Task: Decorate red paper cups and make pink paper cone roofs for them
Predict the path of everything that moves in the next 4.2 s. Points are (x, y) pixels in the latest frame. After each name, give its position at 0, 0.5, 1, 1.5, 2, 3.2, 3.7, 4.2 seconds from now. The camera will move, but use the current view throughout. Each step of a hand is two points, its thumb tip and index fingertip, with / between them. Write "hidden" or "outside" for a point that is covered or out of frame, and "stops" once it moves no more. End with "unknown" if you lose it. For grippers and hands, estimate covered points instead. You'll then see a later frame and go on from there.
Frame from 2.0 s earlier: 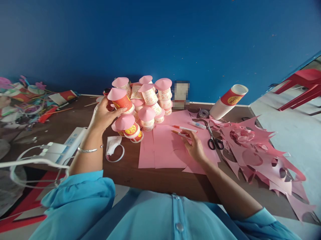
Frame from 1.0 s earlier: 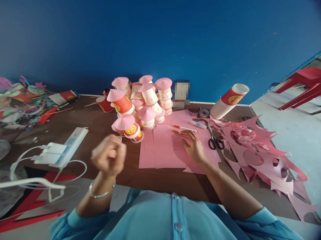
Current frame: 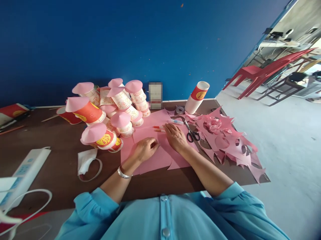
white pen with red trim: (164, 128) (181, 126) (182, 127) stops
white pen with orange cap: (164, 131) (180, 128) (182, 130) (184, 132) stops
red pen cap: (156, 127) (174, 124) stops
left hand: (156, 144)/(155, 147) (158, 144)/(156, 147) (159, 155)/(160, 148) (147, 151)/(149, 144) (139, 152)/(139, 144) (139, 147)/(139, 139) (141, 152)/(141, 143) (137, 153)/(139, 153)
right hand: (168, 133)/(161, 128) (183, 130)/(178, 127) (178, 127)/(172, 124) (159, 146)/(156, 137) (161, 152)/(156, 149) (161, 152)/(157, 152) (158, 155)/(155, 155) (159, 154)/(155, 154)

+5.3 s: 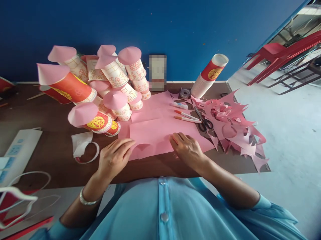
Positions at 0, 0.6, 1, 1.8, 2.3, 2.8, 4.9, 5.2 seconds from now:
white tape ring: (87, 152) (87, 152) (87, 152) (87, 152) (87, 152) (87, 152) (80, 153) (85, 153)
pink paper sheet with curved cutouts: (168, 133) (185, 126) (174, 123) (166, 127) (166, 127) (165, 131) stops
left hand: (131, 145)/(136, 143) (125, 145)/(124, 140) (131, 145)/(138, 145) (135, 144)/(139, 142) (138, 143)/(140, 142) (136, 149)/(142, 148) (77, 161)/(76, 162) (88, 164)/(87, 167)
right hand: (176, 141)/(173, 141) (187, 129)/(179, 125) (180, 126)/(173, 124) (155, 161)/(149, 162) (166, 156)/(162, 154) (166, 153)/(162, 154) (171, 127)/(171, 126) (172, 127)/(171, 126)

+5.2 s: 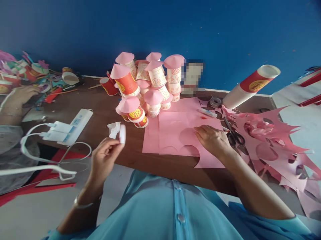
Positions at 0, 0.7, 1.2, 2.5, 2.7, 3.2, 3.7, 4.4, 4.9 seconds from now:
white tape ring: (122, 135) (169, 135) (170, 135) (168, 136) (168, 136) (168, 135) (168, 135) (168, 135) (170, 133)
left hand: (123, 144)/(121, 146) (166, 142)/(164, 145) (156, 136)/(157, 135) (158, 150)/(159, 150) (160, 150)/(162, 150) (168, 150)/(172, 150) (161, 152)/(164, 152) (161, 150)/(163, 151) (167, 146)/(172, 143)
right hand: (197, 131)/(195, 130) (199, 133)/(197, 134) (189, 139)/(187, 142) unknown

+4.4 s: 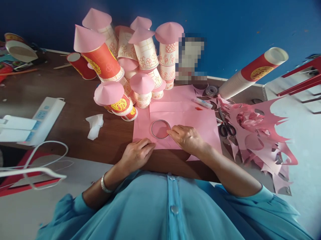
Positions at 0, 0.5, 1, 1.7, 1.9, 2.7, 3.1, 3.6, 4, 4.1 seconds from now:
white pen with red trim: (205, 111) (205, 111) (205, 111) (205, 111) (205, 111) (205, 111) (210, 111) (273, 107) (205, 123) (199, 121)
red pen cap: (199, 109) (199, 109) (199, 109) (199, 109) (199, 109) (199, 109) (200, 106) (245, 96) (184, 127) (181, 128)
left hand: (153, 146)/(155, 147) (159, 142)/(165, 138) (172, 147)/(172, 125) (171, 144)/(173, 125) (171, 143)/(172, 124) (170, 139)/(171, 125) (171, 140)/(177, 134) (177, 133)/(183, 121) (192, 134)/(199, 122) (188, 131)/(190, 125)
right hand: (175, 133)/(171, 136) (213, 118)/(208, 117) (219, 112)/(214, 105) (228, 121)/(226, 123) (228, 123)/(227, 122) (217, 108)/(211, 107) (225, 116)/(221, 114) outside (236, 121)/(231, 119) (227, 113)/(218, 115)

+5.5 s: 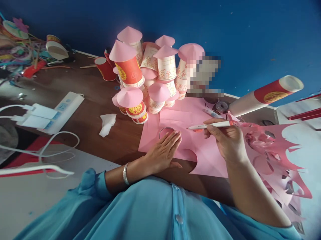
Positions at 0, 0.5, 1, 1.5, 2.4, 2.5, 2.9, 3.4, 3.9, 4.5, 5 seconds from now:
white pen with red trim: (212, 125) (183, 117) (162, 121) (167, 117) (191, 143) (190, 149) (185, 157) (189, 155) (181, 124) (178, 126) (175, 128)
left hand: (182, 169)/(183, 138) (180, 169)/(178, 137) (181, 168)/(178, 137) (180, 168)/(178, 137) (177, 162)/(179, 137) (177, 161)/(180, 137) (176, 159)/(180, 138) (176, 160)/(180, 137) (177, 160)/(178, 138) (176, 161)/(178, 141) (176, 158)/(178, 141)
right hand: (207, 125)/(205, 123) (180, 115)/(182, 118) (157, 119)/(162, 122) (163, 115)/(167, 119) (189, 143)/(187, 142) (187, 148)/(185, 146) (182, 155)/(179, 152) (188, 156)/(184, 154) (179, 140)/(175, 125) (176, 143)/(173, 127) (173, 142)/(171, 128)

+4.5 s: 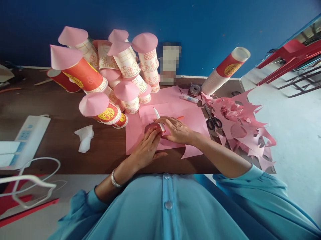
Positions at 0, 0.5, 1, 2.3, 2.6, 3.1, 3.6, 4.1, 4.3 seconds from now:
white pen with red trim: (159, 120) (157, 122) (156, 119) (131, 135) (131, 138) (137, 149) (142, 152) (148, 151) (151, 149)
left hand: (166, 152)/(163, 133) (165, 150)/(163, 134) (152, 130)/(158, 125) (130, 135)/(133, 134) (132, 139)/(134, 137) (138, 153)/(140, 152) (143, 156)/(143, 154) (146, 155)/(147, 154) (150, 154)/(150, 152)

